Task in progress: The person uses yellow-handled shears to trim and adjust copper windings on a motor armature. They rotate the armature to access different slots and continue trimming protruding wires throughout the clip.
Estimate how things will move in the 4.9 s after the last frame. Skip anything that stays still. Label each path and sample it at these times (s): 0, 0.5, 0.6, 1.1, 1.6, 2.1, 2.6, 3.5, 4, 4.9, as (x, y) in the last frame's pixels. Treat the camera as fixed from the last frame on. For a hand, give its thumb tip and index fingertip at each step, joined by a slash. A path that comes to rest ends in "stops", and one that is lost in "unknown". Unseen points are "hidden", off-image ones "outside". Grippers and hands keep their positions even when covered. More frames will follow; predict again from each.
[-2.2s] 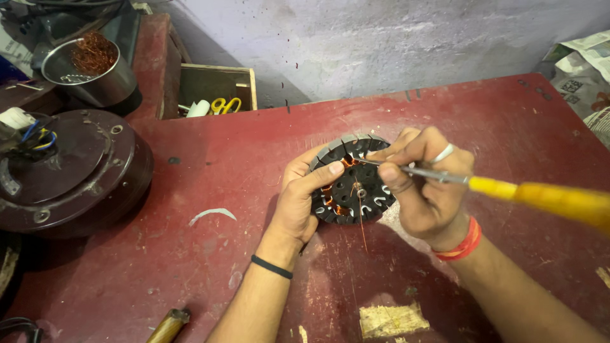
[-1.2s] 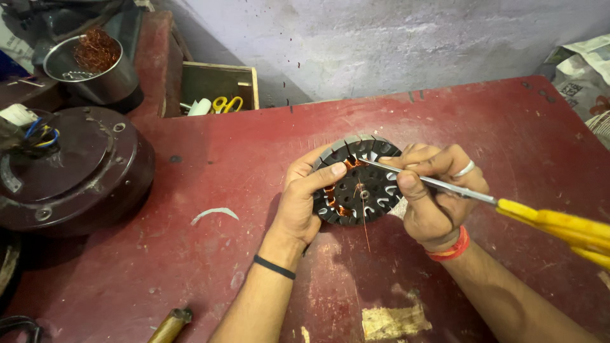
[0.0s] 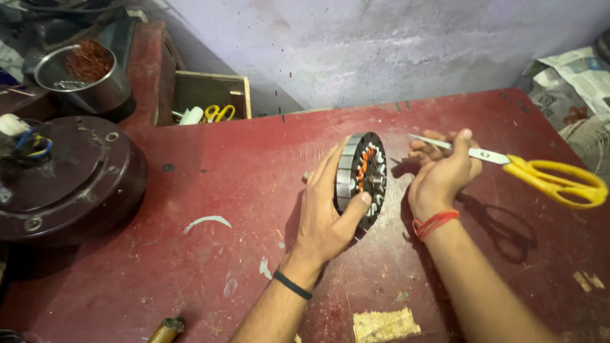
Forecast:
black motor armature with copper windings: (361, 183) (361, 178) (360, 178) (359, 176) (360, 177) (360, 180) (359, 184) (358, 184) (358, 186) (354, 194)
large yellow-handled shears: (515, 166) (537, 103) (532, 84) (503, 122) (498, 132) (493, 137) (490, 149) (501, 140) (525, 118) (528, 138)
left hand: (368, 195)/(345, 139) (371, 188)/(349, 140) (369, 186)/(348, 139) (360, 188)/(347, 138) (360, 190)/(348, 140) (358, 191)/(354, 144) (358, 192)/(353, 146) (359, 193)/(354, 147) (354, 198)/(349, 148) (322, 213)/(350, 162)
right hand: (469, 132)/(457, 136) (437, 108)/(441, 115) (433, 110)/(436, 116) (398, 133)/(406, 133) (392, 139)/(400, 143) (387, 143)/(398, 145) (389, 147)/(398, 149) (396, 144)/(405, 149) (424, 128)/(426, 136) (426, 147)/(425, 156)

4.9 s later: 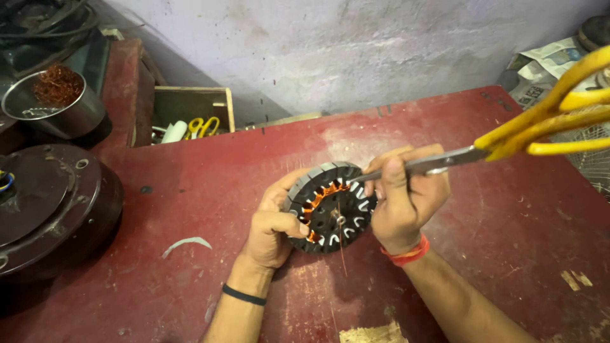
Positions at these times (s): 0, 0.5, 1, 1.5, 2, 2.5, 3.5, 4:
black motor armature with copper windings: (330, 207) (319, 210) (320, 210) (319, 210) (320, 210) (322, 209) (340, 199) (337, 203)
large yellow-handled shears: (496, 145) (470, 175) (487, 175) (486, 164) (481, 157) (488, 147) (496, 148) (498, 146)
left hand: (297, 230)/(324, 173) (288, 225)/(312, 171) (291, 223)/(319, 176) (291, 225)/(320, 177) (292, 225)/(320, 178) (291, 226)/(321, 177) (334, 216)/(337, 170) (324, 223)/(334, 175)
right hand: (396, 157)/(397, 166) (364, 174)/(375, 175) (380, 172)/(385, 177) (381, 169)/(385, 176) (377, 168)/(383, 174) (381, 163)/(384, 169) (400, 148)/(398, 163) (394, 154)/(390, 159)

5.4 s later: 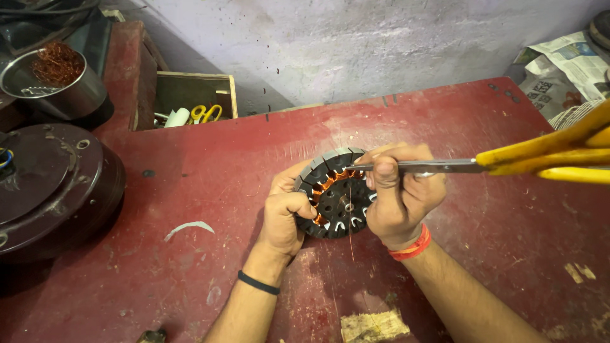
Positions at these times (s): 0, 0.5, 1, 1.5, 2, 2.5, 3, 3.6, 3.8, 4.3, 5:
black motor armature with copper windings: (335, 192) (335, 193) (336, 193) (335, 193) (346, 190) stops
large yellow-handled shears: (498, 160) (490, 167) (495, 172) (476, 190) (503, 136) (508, 110) (506, 128) (494, 181) (487, 191) (461, 221) (469, 200)
left hand: (308, 211)/(332, 162) (307, 211)/(326, 160) (311, 210)/(331, 162) (309, 209)/(331, 162) (332, 202)/(344, 161) (343, 195)/(346, 157) stops
right hand: (384, 159)/(381, 162) (376, 163)/(375, 167) (385, 164)/(385, 164) (370, 164)/(369, 167) (405, 142)/(399, 153) (411, 129)/(401, 147) (396, 140)/(391, 155) (391, 160)/(390, 155) (382, 165)/(384, 157) (361, 167)/(367, 164) (368, 160)/(371, 159)

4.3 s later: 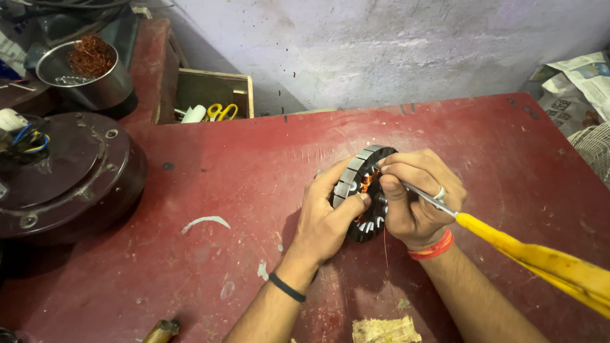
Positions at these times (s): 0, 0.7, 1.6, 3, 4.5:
black motor armature with copper windings: (366, 192) (363, 193) (368, 182) (367, 184) (386, 191)
large yellow-handled shears: (481, 230) (491, 209) (486, 221) (515, 174) (530, 117)
right hand: (383, 171)/(387, 169) (390, 165)/(391, 164) (385, 165)/(389, 162) (405, 155)/(398, 158) (465, 128)/(451, 143)

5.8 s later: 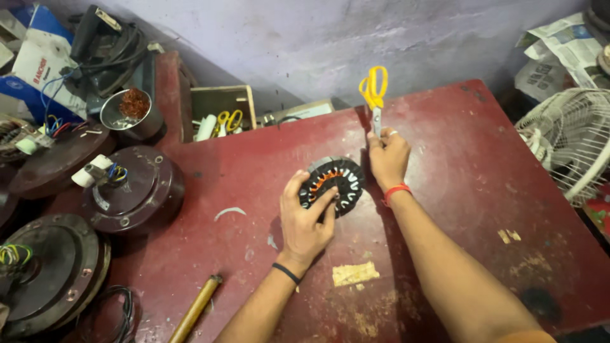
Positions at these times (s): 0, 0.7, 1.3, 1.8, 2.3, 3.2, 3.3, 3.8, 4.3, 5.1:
black motor armature with copper windings: (332, 187) (338, 189) (317, 191) (317, 191) (309, 195) (310, 228) (308, 226) (307, 226) (303, 223) (297, 230)
large yellow-handled shears: (376, 107) (374, 134) (372, 189) (358, 253) (375, 263) (395, 209) (393, 207) (385, 203) (399, 193) (356, 141)
left hand: (330, 206)/(333, 190) (289, 175)/(294, 175) (290, 189)/(291, 183) (279, 225)/(265, 200) (283, 197)/(281, 193) (320, 201)/(319, 195) (320, 201)/(320, 194) (317, 198)/(315, 195) (313, 202)/(315, 199) (306, 206)/(317, 202)
right hand: (371, 134)/(375, 139) (375, 162)/(379, 157) (385, 227)/(371, 210) (356, 208)/(350, 207) (363, 208)/(345, 214) (335, 203)/(353, 199) (332, 201)/(352, 201) (324, 198)/(339, 198) (346, 185)/(352, 188) (328, 206)/(330, 185)

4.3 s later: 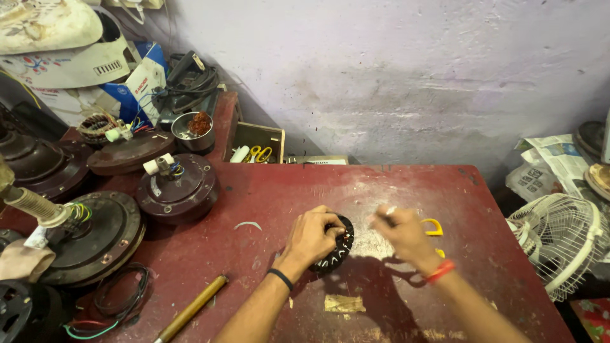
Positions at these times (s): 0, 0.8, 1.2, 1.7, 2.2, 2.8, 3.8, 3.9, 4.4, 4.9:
black motor armature with copper windings: (335, 244) (329, 249) (329, 245) (333, 245) (336, 247) (336, 249) (331, 247) (330, 246) (330, 241) (325, 234)
large yellow-handled shears: (416, 233) (384, 183) (406, 187) (397, 278) (387, 296) (420, 198) (394, 200) (398, 201) (422, 321) (377, 303)
right hand: (370, 218)/(374, 223) (352, 235)/(356, 217) (366, 237)/(382, 222) (350, 238)/(366, 259) (353, 228)/(351, 246) (367, 231)/(380, 214) (353, 238)/(366, 227) (354, 239)/(367, 229) (374, 244)/(383, 265) (339, 231)/(342, 249)

